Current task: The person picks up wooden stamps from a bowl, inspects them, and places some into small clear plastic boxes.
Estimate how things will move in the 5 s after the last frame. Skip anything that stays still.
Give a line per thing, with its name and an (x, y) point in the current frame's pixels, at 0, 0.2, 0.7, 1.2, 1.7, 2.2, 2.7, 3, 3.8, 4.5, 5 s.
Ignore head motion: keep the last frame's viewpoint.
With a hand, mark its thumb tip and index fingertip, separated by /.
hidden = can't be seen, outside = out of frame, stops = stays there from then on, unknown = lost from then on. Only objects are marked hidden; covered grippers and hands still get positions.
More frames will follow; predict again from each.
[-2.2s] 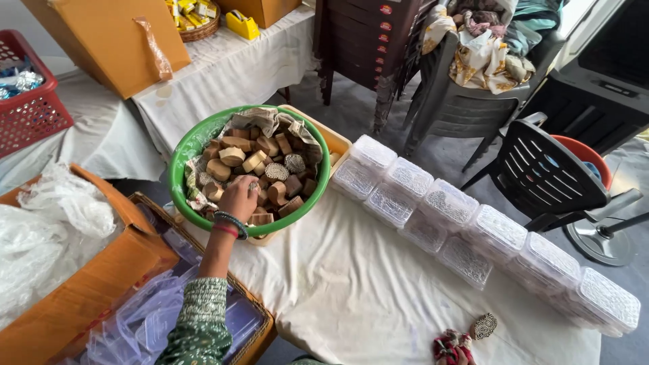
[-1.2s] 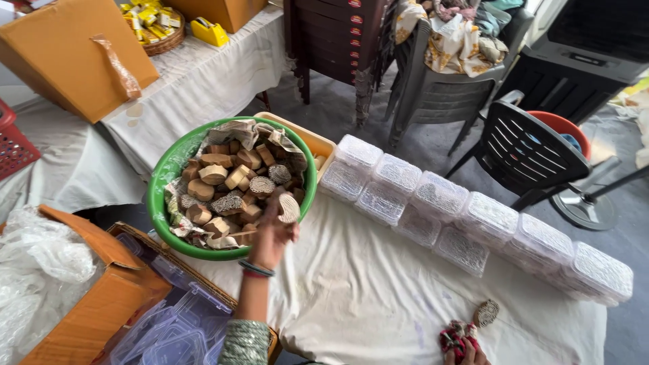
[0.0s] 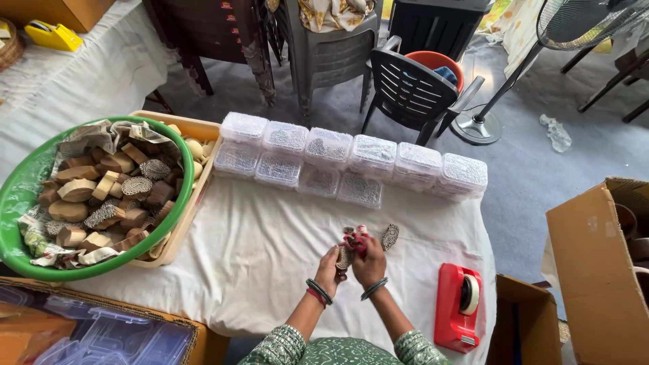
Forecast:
paisley carved wooden stamp: (344, 258) (335, 250) (332, 261) (335, 254) (348, 262) (350, 241) (348, 241) (340, 241) (343, 249) (337, 246) (340, 251)
red patterned cloth: (357, 240) (346, 258) (341, 260) (357, 267) (359, 250) (366, 249) (362, 247) (357, 265) (361, 243) (355, 257) (355, 259)
left hand: (336, 245)/(346, 245) (327, 240)/(337, 235) (329, 247)/(340, 245) (328, 244)/(341, 248) (346, 250)/(353, 248) (343, 240)/(342, 241) (350, 247)/(345, 238) (341, 246)/(336, 238) (342, 256)/(330, 225) (339, 251)/(336, 242) (340, 254)/(336, 245)
right hand: (356, 249)/(359, 236) (339, 269)/(343, 253) (338, 271)/(341, 255) (351, 268)/(355, 255) (356, 243)/(352, 243) (358, 246)/(363, 237) (359, 246)/(360, 237) (352, 260)/(351, 251) (355, 242)/(355, 234) (349, 247)/(348, 244) (344, 258)/(345, 251)

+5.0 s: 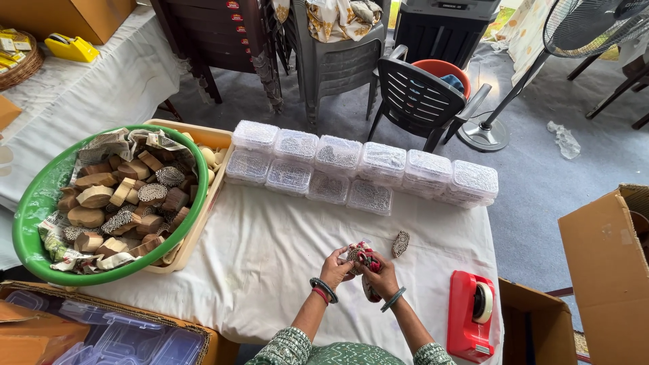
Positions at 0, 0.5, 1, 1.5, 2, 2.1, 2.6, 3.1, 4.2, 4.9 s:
paisley carved wooden stamp: (353, 257) (354, 259) (347, 259) (351, 258) (348, 263) (344, 261) (351, 251) (347, 253) (344, 267) (352, 265)
red patterned cloth: (368, 266) (371, 263) (359, 256) (375, 254) (367, 253) (360, 257) (369, 264) (356, 286) (354, 262) (370, 260)
left hand: (353, 260)/(348, 250) (356, 260)/(352, 247) (349, 249)/(348, 252) (352, 259)/(348, 256) (357, 263)/(349, 259) (354, 260)/(347, 257) (354, 255)/(348, 243) (342, 251)/(340, 251) (357, 268)/(348, 256) (355, 274)/(343, 245)
right hand: (356, 264)/(358, 257) (360, 268)/(368, 251) (351, 271)/(359, 256) (369, 258)/(375, 246) (366, 260)/(368, 247) (359, 266)/(359, 253) (364, 256)/(365, 245) (346, 279)/(350, 271) (358, 281)/(352, 265) (364, 261)/(364, 253)

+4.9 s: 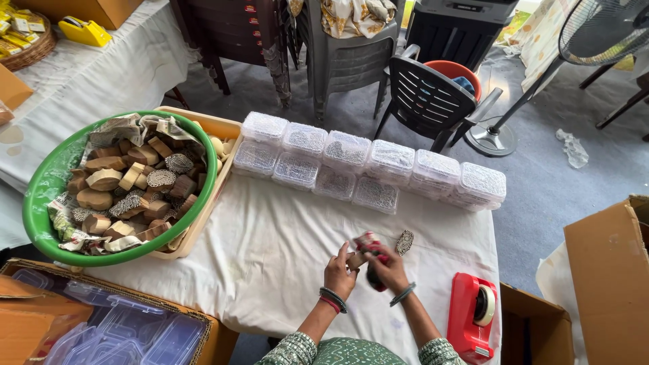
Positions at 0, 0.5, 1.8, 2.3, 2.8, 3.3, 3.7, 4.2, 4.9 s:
paisley carved wooden stamp: (355, 261) (354, 263) (357, 256) (359, 256) (360, 256) (370, 254) (361, 248) (365, 265) (369, 268)
red patterned cloth: (373, 257) (370, 264) (373, 274) (373, 264) (376, 265) (392, 265) (365, 282) (371, 285) (370, 295)
left hand: (357, 270)/(346, 240) (355, 270)/(346, 239) (354, 257)/(352, 241) (356, 255)/(353, 255) (358, 256)/(355, 258) (367, 261)/(363, 261) (359, 254)/(357, 256) (361, 264)/(362, 256) (374, 274)/(369, 249)
right hand: (367, 257)/(367, 249) (367, 258)/(366, 251) (372, 265)/(368, 254) (368, 261)/(374, 249) (368, 276)/(372, 258) (392, 264)/(397, 253) (357, 290)/(357, 273) (375, 267)/(374, 258) (380, 262)/(370, 263)

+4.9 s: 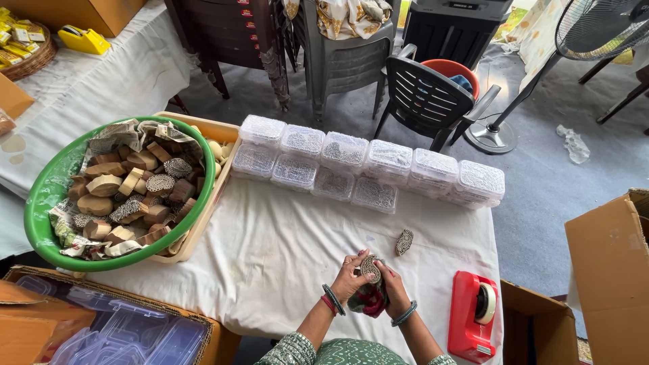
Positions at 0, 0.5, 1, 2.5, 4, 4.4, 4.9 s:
paisley carved wooden stamp: (369, 269) (373, 266) (357, 245) (364, 249) (353, 261) (359, 254) (352, 252)
red patterned cloth: (370, 295) (372, 295) (382, 274) (381, 268) (364, 254) (368, 272) (370, 269)
left hand: (374, 274)/(368, 249) (382, 281)/(369, 250) (369, 256)/(352, 230) (372, 263)/(362, 237) (352, 268)/(344, 234) (362, 261)/(356, 245) (351, 254)/(347, 246)
right hand: (379, 262)/(370, 263) (382, 259)/(371, 259) (386, 254)/(381, 251) (389, 247)/(381, 245) (362, 264)/(365, 255) (376, 252)/(371, 247) (379, 257)/(376, 248)

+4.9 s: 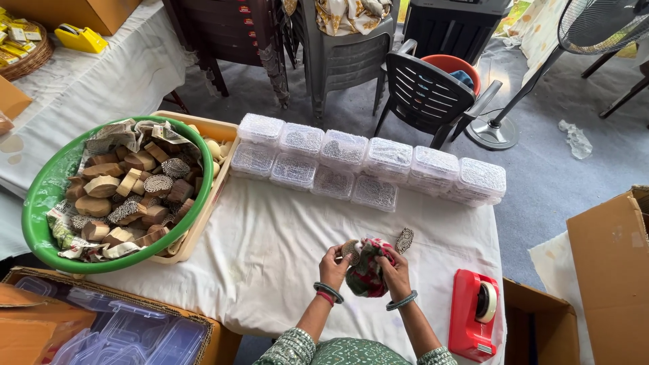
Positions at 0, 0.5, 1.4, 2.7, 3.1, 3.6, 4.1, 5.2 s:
red patterned cloth: (369, 269) (365, 277) (370, 262) (372, 278) (378, 258) (376, 251) (367, 250) (372, 249)
left hand: (350, 254)/(346, 245) (354, 252)/(362, 245) (354, 247)/(349, 250) (358, 253)/(353, 239) (366, 266)/(361, 243) (365, 265)/(358, 243) (359, 257)/(358, 241) (366, 258)/(358, 240)
right hand: (378, 257)/(376, 248) (371, 251)/(363, 250) (363, 265)/(367, 250) (368, 259)/(368, 261) (373, 256)/(378, 250) (372, 256)/(375, 247) (362, 257)/(364, 248) (368, 255)/(369, 245)

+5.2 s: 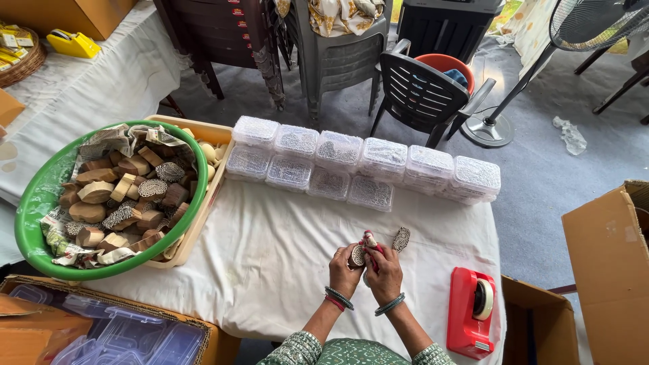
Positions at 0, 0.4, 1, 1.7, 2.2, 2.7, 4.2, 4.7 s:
paisley carved wooden stamp: (358, 255) (345, 250) (363, 259) (365, 254) (360, 250) (367, 259) (347, 247) (352, 258)
red patterned cloth: (370, 249) (361, 253) (370, 271) (381, 253) (371, 261) (381, 262) (374, 273) (369, 272)
left hand: (365, 259)/(357, 241) (353, 254)/(345, 239) (370, 270)/(360, 242) (358, 250)/(362, 250) (356, 252)/(358, 244) (365, 260)/(361, 246) (344, 251)/(347, 246) (363, 259)/(356, 251)
right hand: (366, 256)/(368, 246) (360, 268)/(357, 259) (377, 248)/(370, 245) (377, 250)/(384, 244) (372, 251)/(368, 245) (377, 251)/(376, 247) (381, 259)/(382, 255) (367, 262)/(366, 255)

